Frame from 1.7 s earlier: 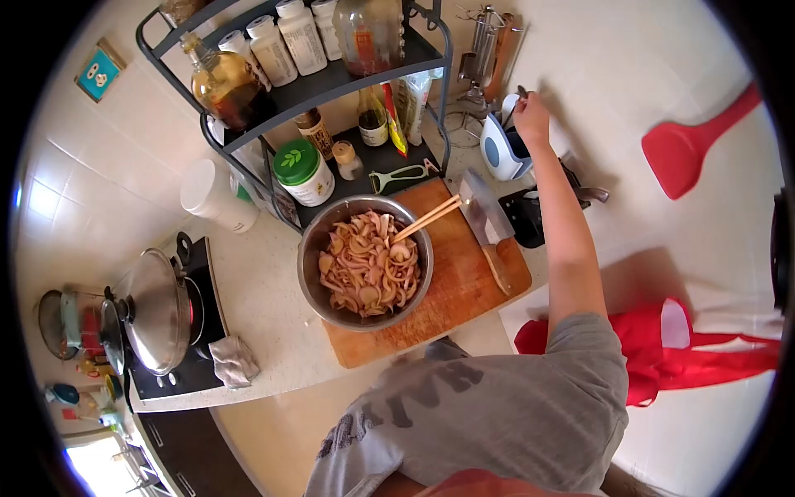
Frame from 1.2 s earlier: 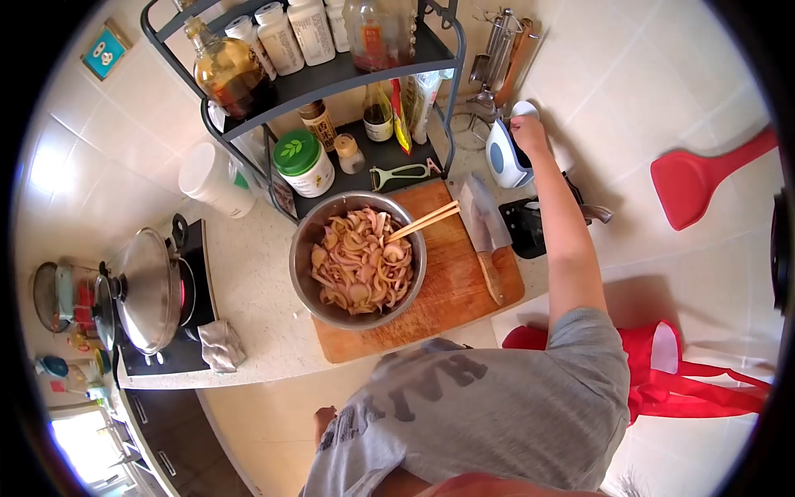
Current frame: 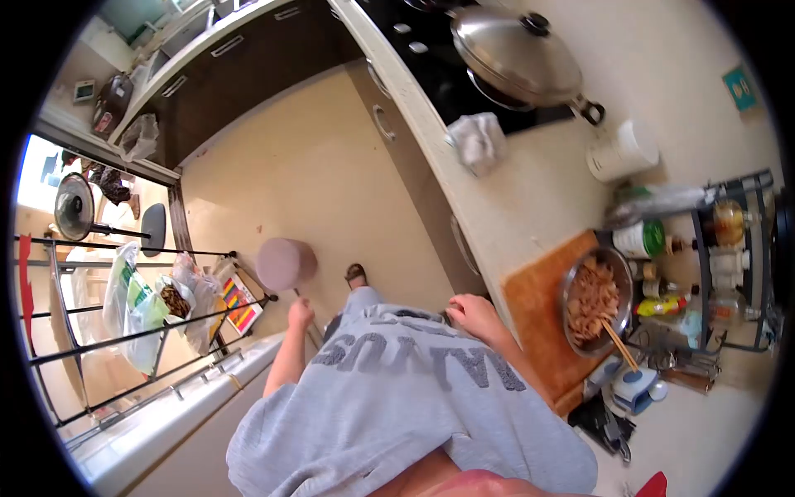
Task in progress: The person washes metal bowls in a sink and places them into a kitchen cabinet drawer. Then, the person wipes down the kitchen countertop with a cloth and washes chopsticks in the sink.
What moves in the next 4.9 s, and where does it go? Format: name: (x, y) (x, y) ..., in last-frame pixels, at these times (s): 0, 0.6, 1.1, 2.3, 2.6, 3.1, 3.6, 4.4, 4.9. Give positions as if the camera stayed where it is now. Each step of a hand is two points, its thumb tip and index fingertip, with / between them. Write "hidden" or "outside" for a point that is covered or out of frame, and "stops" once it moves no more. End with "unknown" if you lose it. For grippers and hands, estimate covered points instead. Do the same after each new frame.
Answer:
white-gray cleaning cloth: (477, 142) (478, 129) (558, 224) (510, 208) (452, 194) (551, 166) (502, 217) (398, 93) (430, 79)
left hand: (309, 307)/(307, 302) (276, 246)/(276, 245) (324, 204)/(328, 201) (455, 197)/(459, 211) (459, 186)/(467, 195) (418, 190)/(420, 199) (413, 176)/(418, 183) (318, 103)/(322, 105) (304, 96)/(308, 99)
right hand: (452, 311)/(455, 304) (455, 133)/(471, 125) (555, 222)/(566, 213) (511, 201)/(523, 196) (456, 201)/(462, 184) (548, 161)/(562, 158) (501, 210)/(514, 195) (385, 86)/(393, 71) (412, 76)/(421, 64)

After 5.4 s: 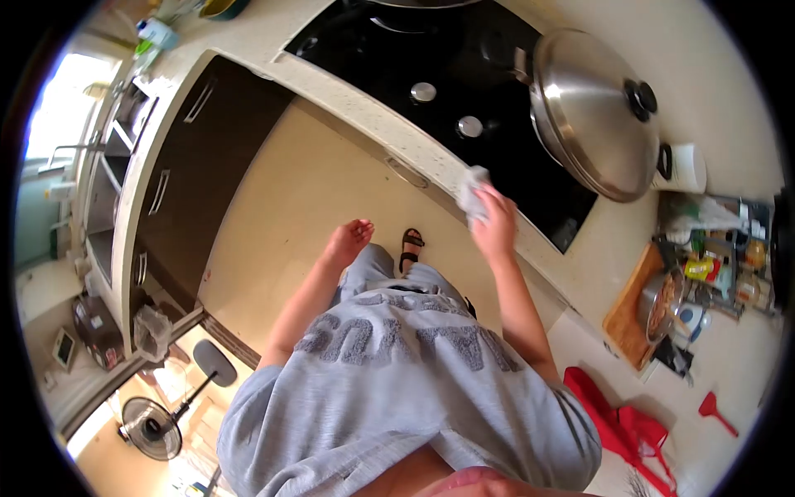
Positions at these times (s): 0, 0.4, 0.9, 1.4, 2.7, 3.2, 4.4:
white-gray cleaning cloth: (473, 194) (404, 148) (269, 81) (248, 33) stops
pair of white chopsticks: (303, 30) (303, 30) (303, 30) (303, 30) (218, 33) (124, 123) (137, 210)
left hand: (356, 220)/(364, 222) (321, 183)/(329, 184) (232, 101)/(238, 106) (219, 97)/(224, 100) (129, 145)/(133, 139) (88, 307)/(90, 302) (137, 214)/(141, 215)
right hand: (483, 212)/(479, 191) (399, 162)/(393, 140) (254, 82)/(254, 65) (258, 16)/(269, 7) (204, 38)/(207, 38) (118, 130)/(120, 132) (124, 211)/(125, 212)

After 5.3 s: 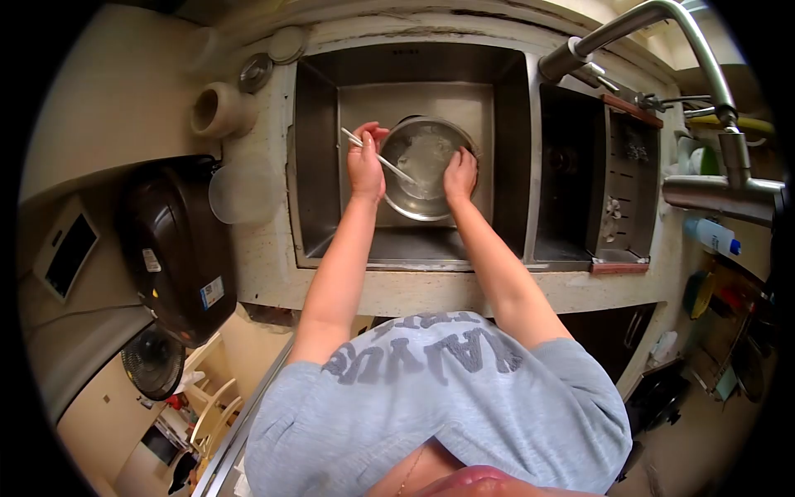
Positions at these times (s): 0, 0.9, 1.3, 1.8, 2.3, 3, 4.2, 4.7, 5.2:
pair of white chopsticks: (376, 155) (374, 142) (370, 161) (425, 197) (424, 203) (449, 186) (439, 187) (389, 160) (390, 159)
left hand: (366, 132)/(376, 125) (403, 161)/(410, 165) (382, 165)/(392, 168) (422, 193)/(431, 206) (423, 198)/(428, 197) (442, 189)/(452, 190) (393, 130)/(409, 141) (365, 134)/(382, 147) (399, 158)/(395, 162)
right hand: (458, 151)/(455, 150) (404, 174)/(413, 202) (421, 156)/(429, 145) (421, 149)/(418, 159) (431, 153)/(424, 161) (442, 205)/(449, 195) (456, 206)/(456, 232) (428, 157)/(414, 160) (420, 159)/(413, 161)

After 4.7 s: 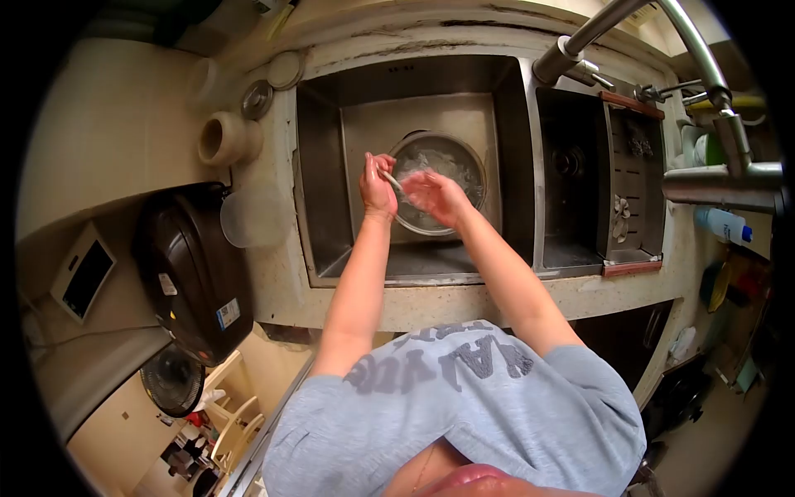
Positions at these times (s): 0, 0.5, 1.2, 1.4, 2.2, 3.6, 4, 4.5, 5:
pair of white chopsticks: (390, 179) (392, 177) (399, 197) (397, 200) (412, 192) (413, 203) (597, 278) (657, 271) (640, 279)
left hand: (367, 154)/(384, 166) (402, 175)/(398, 179) (378, 189)/(380, 190) (389, 196)/(389, 195) (381, 176)/(387, 190) (376, 128)/(400, 124) (618, 219)/(618, 224) (747, 357)/(743, 342) (668, 229)/(667, 222)
right hand: (431, 172)/(417, 176) (423, 175)/(417, 177) (440, 171)/(432, 173) (406, 193)/(397, 199) (438, 200)/(443, 198) (540, 282)/(532, 260) (639, 295)/(642, 273) (651, 288)/(648, 280) (637, 281)/(628, 278)

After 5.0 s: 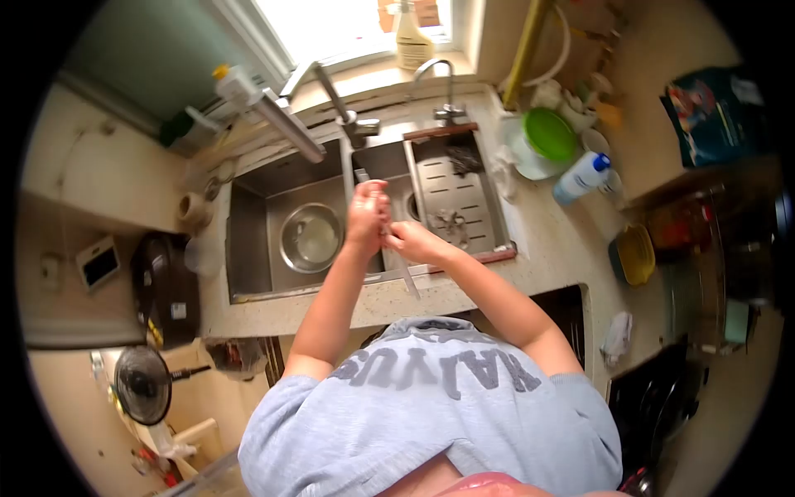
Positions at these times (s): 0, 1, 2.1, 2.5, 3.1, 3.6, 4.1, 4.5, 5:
pair of white chopsticks: (388, 236) (460, 235) (459, 237) (405, 230) (284, 218) (273, 227) (267, 213) (271, 211) (277, 223)
dish soap bottle with blue cap: (581, 176) (534, 187) (516, 186) (586, 185) stops
left hand: (378, 185)/(386, 183) (444, 183)/(458, 188) (448, 181)/(459, 189) (375, 181)/(382, 186) (267, 195)/(271, 200) (261, 201)/(267, 201) (253, 200)/(266, 198) (280, 210)/(284, 208) (277, 210)/(279, 206)
right hand: (381, 237)/(388, 243) (536, 200)/(527, 160) (517, 196)/(510, 163) (572, 181)/(604, 175) (312, 229)/(313, 241) (286, 238)/(296, 246) (291, 231)/(288, 240) (298, 234)/(297, 246) (301, 241)/(302, 254)

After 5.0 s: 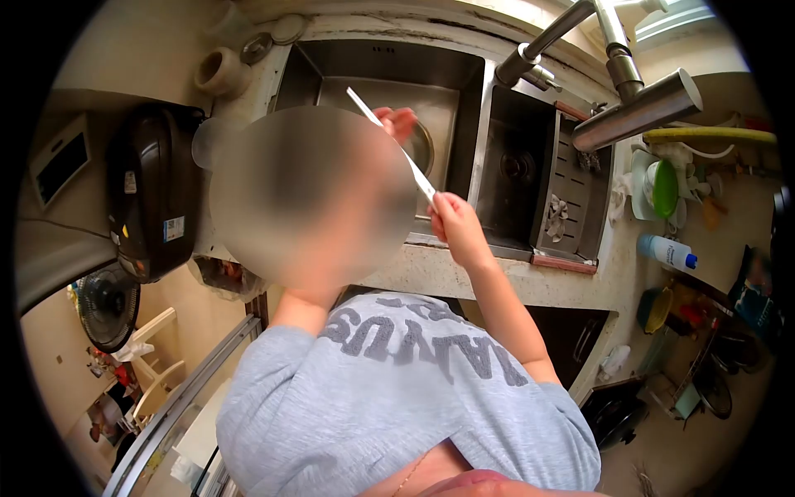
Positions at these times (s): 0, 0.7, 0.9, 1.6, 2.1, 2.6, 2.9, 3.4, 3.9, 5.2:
pair of white chopsticks: (396, 147) (398, 173) (403, 178) (346, 160) (321, 164) (320, 176) (326, 162) (324, 158) (319, 170) (355, 140)
left hand: (397, 125)/(400, 119) (370, 119)/(381, 118) (376, 116)/(388, 114) (356, 169)/(367, 171) (322, 161)/(333, 164) (322, 164)/(323, 156) (327, 147)/(330, 145) (322, 146)/(332, 151) (315, 155)/(326, 157) (357, 144)/(361, 156)
right hand: (436, 193)/(431, 210) (424, 213)/(423, 225) (426, 213)/(421, 225) (368, 201)/(372, 214) (331, 199)/(330, 216) (388, 136)/(389, 135) (341, 146)/(340, 150) (327, 127)/(328, 133) (371, 135)/(364, 142) (382, 80)/(380, 87)

